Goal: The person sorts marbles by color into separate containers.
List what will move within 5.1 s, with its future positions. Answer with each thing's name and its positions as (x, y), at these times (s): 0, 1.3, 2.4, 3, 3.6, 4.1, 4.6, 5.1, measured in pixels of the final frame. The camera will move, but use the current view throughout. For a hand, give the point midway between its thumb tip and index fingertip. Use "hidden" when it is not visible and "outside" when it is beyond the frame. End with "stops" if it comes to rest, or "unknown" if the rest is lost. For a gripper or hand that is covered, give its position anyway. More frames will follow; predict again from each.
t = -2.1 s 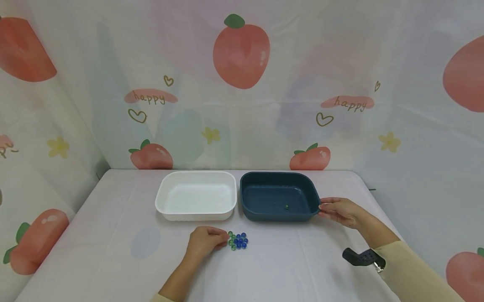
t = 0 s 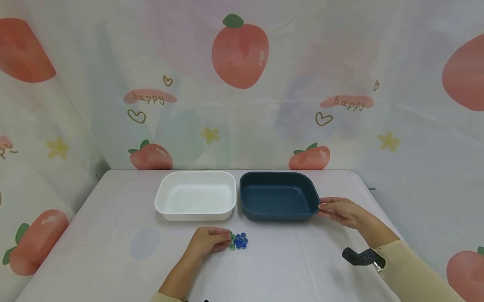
green glass marble: (231, 238) (250, 209) (252, 206) (281, 210) hidden hidden hidden hidden
left hand: (239, 234) (258, 206) (260, 201) (253, 207) (237, 226) (237, 239) (241, 243) (244, 247)

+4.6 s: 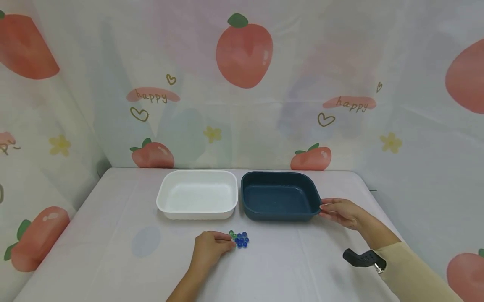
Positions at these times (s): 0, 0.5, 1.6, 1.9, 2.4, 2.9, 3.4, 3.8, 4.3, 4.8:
green glass marble: (233, 245) (233, 245) (232, 243) (232, 242) (231, 241) (234, 231) (241, 221) (242, 214) (245, 208) (247, 205)
left hand: (243, 242) (245, 246) (242, 241) (241, 241) (240, 239) (243, 229) (250, 217) (249, 210) (253, 203) (255, 200)

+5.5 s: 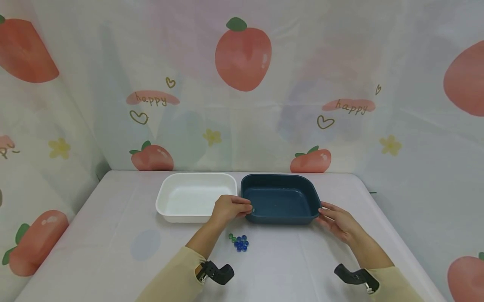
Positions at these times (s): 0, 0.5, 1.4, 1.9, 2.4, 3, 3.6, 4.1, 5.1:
green glass marble: (253, 210) (294, 199) hidden hidden hidden hidden hidden hidden hidden
green glass marble: (231, 236) (231, 236) (231, 236) (231, 236) (231, 236) (231, 235) (230, 234) (233, 232) (244, 223)
left hand: (259, 204) (256, 207) (239, 227) (238, 231) (240, 234) (240, 236) (240, 234) (241, 231) (251, 222)

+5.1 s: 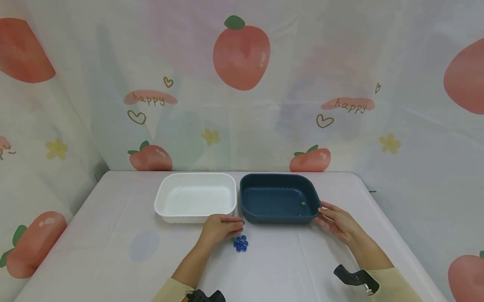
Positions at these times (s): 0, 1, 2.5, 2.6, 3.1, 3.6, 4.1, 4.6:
green glass marble: (243, 223) (251, 209) (268, 206) (268, 206) hidden hidden hidden hidden
left hand: (250, 222) (260, 206) (255, 210) (254, 213) (243, 227) (239, 233) (242, 236) (243, 237)

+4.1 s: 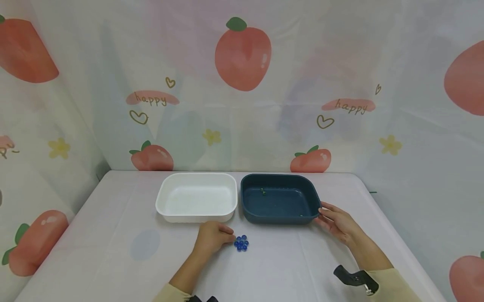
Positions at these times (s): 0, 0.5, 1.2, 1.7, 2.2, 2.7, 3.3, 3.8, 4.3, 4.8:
green glass marble: (234, 238) (234, 237) (234, 237) (233, 236) (237, 230) (243, 223) (250, 211) (254, 209) (254, 207) hidden
left hand: (243, 236) (244, 237) (243, 237) (241, 234) (245, 228) (250, 221) (258, 208) (261, 206) stops

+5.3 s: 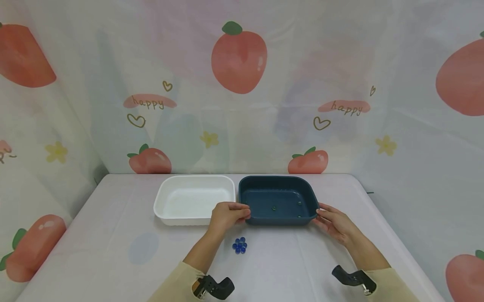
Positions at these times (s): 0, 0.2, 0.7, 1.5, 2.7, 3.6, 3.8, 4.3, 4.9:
left hand: (258, 209) (256, 209) (247, 208) (226, 204) (192, 197) (161, 192) (159, 193) (163, 196) (167, 197)

